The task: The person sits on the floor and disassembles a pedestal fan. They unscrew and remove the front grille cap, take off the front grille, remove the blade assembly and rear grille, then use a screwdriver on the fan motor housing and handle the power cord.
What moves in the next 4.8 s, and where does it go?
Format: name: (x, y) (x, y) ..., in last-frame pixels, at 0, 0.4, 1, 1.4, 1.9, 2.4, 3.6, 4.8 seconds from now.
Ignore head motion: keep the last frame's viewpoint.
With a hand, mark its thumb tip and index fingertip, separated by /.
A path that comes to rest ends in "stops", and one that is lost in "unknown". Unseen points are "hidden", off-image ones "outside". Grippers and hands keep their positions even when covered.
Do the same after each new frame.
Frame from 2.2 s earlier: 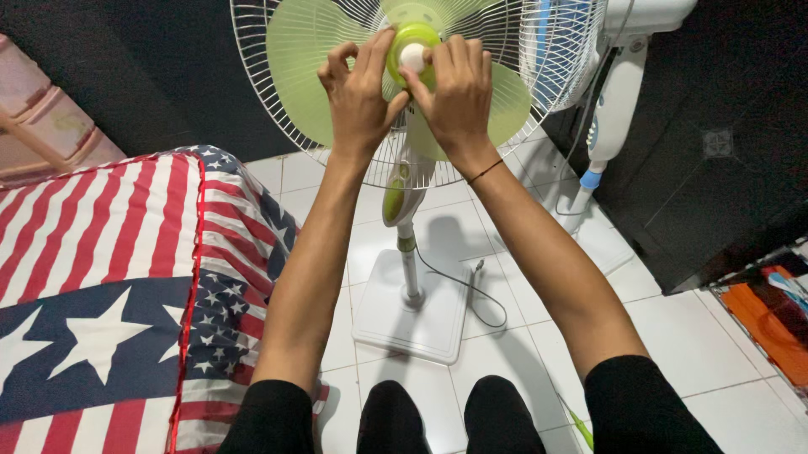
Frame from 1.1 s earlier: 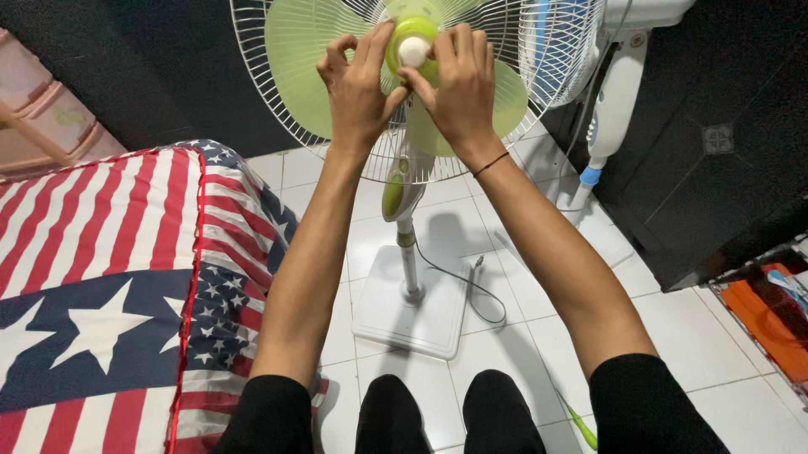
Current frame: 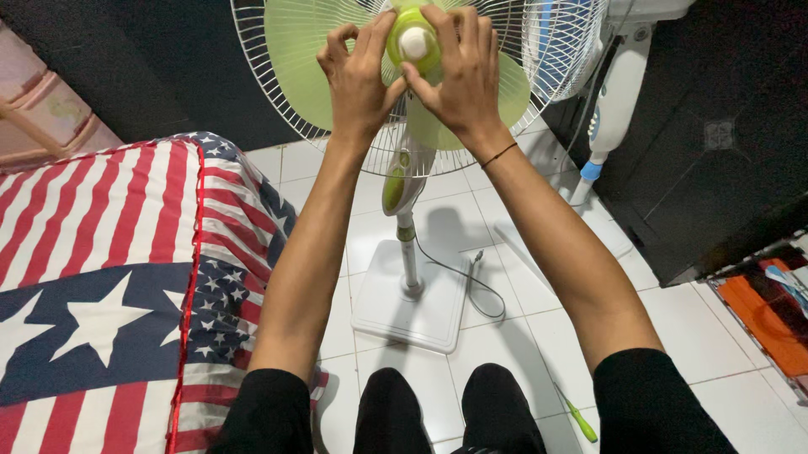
right hand: (414, 69)/(431, 20) (404, 62)/(437, 38) (415, 68)/(430, 23) (401, 66)/(441, 31) (401, 59)/(430, 37) (420, 64)/(424, 33) (407, 67)/(433, 30) (418, 66)/(421, 29)

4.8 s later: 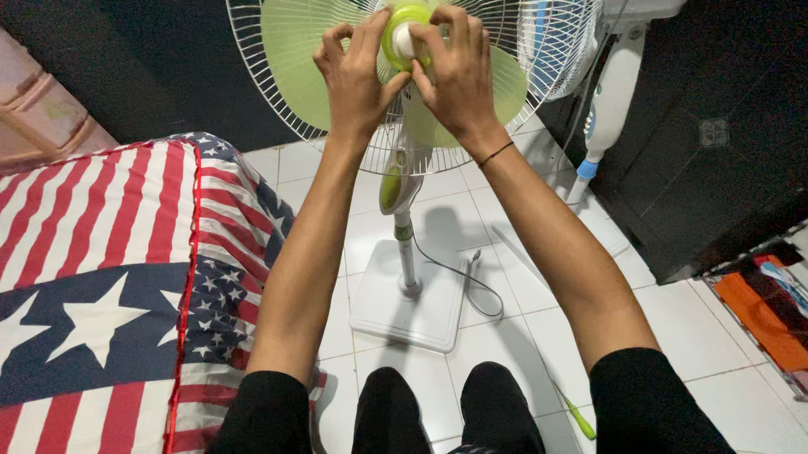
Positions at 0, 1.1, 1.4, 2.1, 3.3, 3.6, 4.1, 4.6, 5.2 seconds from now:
right hand: (414, 66)/(416, 29) (407, 63)/(429, 38) (416, 67)/(420, 32) (408, 69)/(427, 27) (415, 69)/(415, 27) (396, 68)/(431, 31) (398, 68)/(433, 36) (395, 66)/(435, 44) (409, 72)/(425, 25)

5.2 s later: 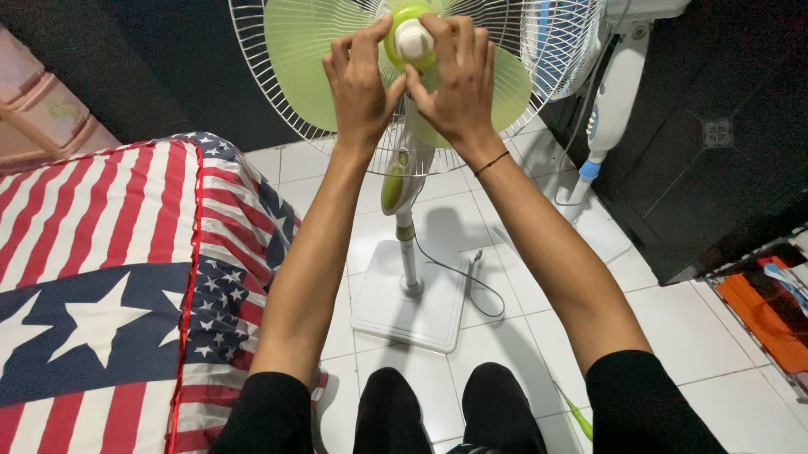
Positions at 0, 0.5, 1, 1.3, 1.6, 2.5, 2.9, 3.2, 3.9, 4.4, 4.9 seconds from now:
right hand: (412, 71)/(429, 24) (397, 56)/(434, 41) (404, 61)/(427, 28) (412, 68)/(423, 28) (398, 64)/(438, 38) (415, 66)/(419, 27) (412, 71)/(411, 28) (405, 68)/(429, 26) (412, 68)/(426, 18) (399, 68)/(436, 45) (405, 63)/(434, 37)

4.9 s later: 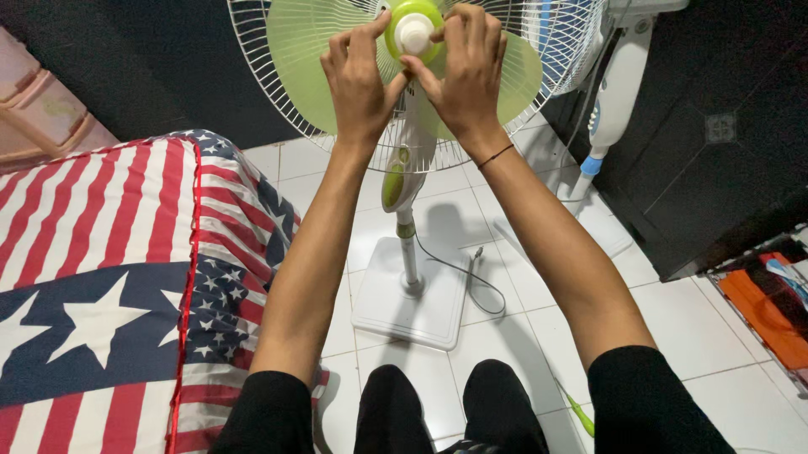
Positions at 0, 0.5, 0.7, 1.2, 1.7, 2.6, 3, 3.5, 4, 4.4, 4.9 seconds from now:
white round blade cap nut: (414, 34) (415, 34) (417, 35) (415, 33) (415, 35) (415, 33) (417, 36) (447, 73) (445, 225) (536, 324) outside
green three-blade fan propeller: (414, 30) (415, 30) (417, 32) (415, 31) (415, 31) (415, 30) (414, 29) (407, 32) (488, 103) stops
left hand: (414, 72)/(385, 14) (413, 73)/(386, 14) (401, 74)/(387, 15) (409, 76)/(384, 15) (411, 74)/(386, 15) (410, 71)/(384, 13) (409, 74)/(385, 14) (419, 85)/(367, 22) (456, 258)/(433, 205) (535, 347)/(529, 298) outside
right hand: (407, 61)/(437, 33) (410, 58)/(433, 35) (399, 68)/(440, 26) (406, 66)/(441, 37) (409, 58)/(434, 33) (405, 66)/(427, 11) (401, 50)/(436, 41) (445, 85)/(452, 66) (463, 231)/(441, 211) (548, 321)/(537, 304) outside

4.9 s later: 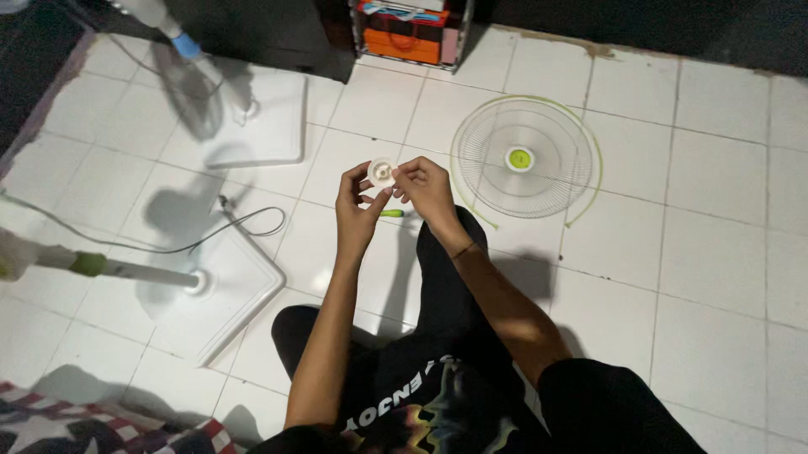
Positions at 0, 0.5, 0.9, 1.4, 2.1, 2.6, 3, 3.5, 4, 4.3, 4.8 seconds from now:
white round blade cap nut: (381, 173) (528, 166) (552, 152) (548, 147) (542, 150) stops
left hand: (390, 190)/(371, 168) (453, 179)/(450, 173) (479, 183)/(477, 180) (512, 148)/(510, 139) (449, 103)/(441, 95) (279, 128)/(270, 130) (122, 173)/(119, 181) outside outside outside outside
right hand: (395, 172)/(398, 175) (535, 171)/(534, 173) (557, 153)/(553, 157) (548, 144)/(547, 144) (453, 112)/(458, 77) (311, 111)/(304, 76) (206, 127)/(189, 90) outside outside outside outside

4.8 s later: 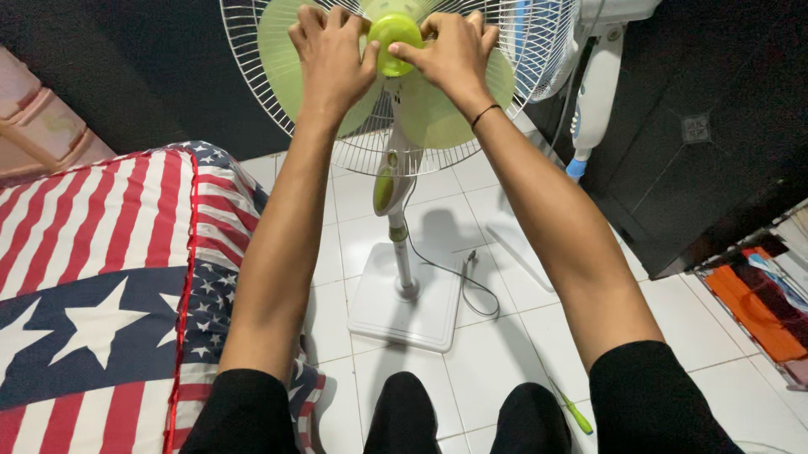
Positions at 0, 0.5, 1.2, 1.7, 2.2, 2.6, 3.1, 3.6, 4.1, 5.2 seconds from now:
green three-blade fan propeller: (394, 44) (397, 45) (394, 57) (380, 187) (451, 309) (538, 306) (602, 357) outside outside outside
left hand: (377, 46)/(365, 28) (379, 46)/(365, 30) (381, 64)/(360, 46) (358, 196)/(349, 176) (431, 310)/(430, 291) (417, 307)/(440, 286) (524, 398)/(522, 371) outside outside outside
right hand: (392, 53)/(425, 40) (396, 47)/(423, 35) (398, 60)/(424, 41) (547, 183)/(533, 184) (561, 347)/(548, 328) (646, 376)/(645, 358) (693, 412)/(691, 396) outside outside outside

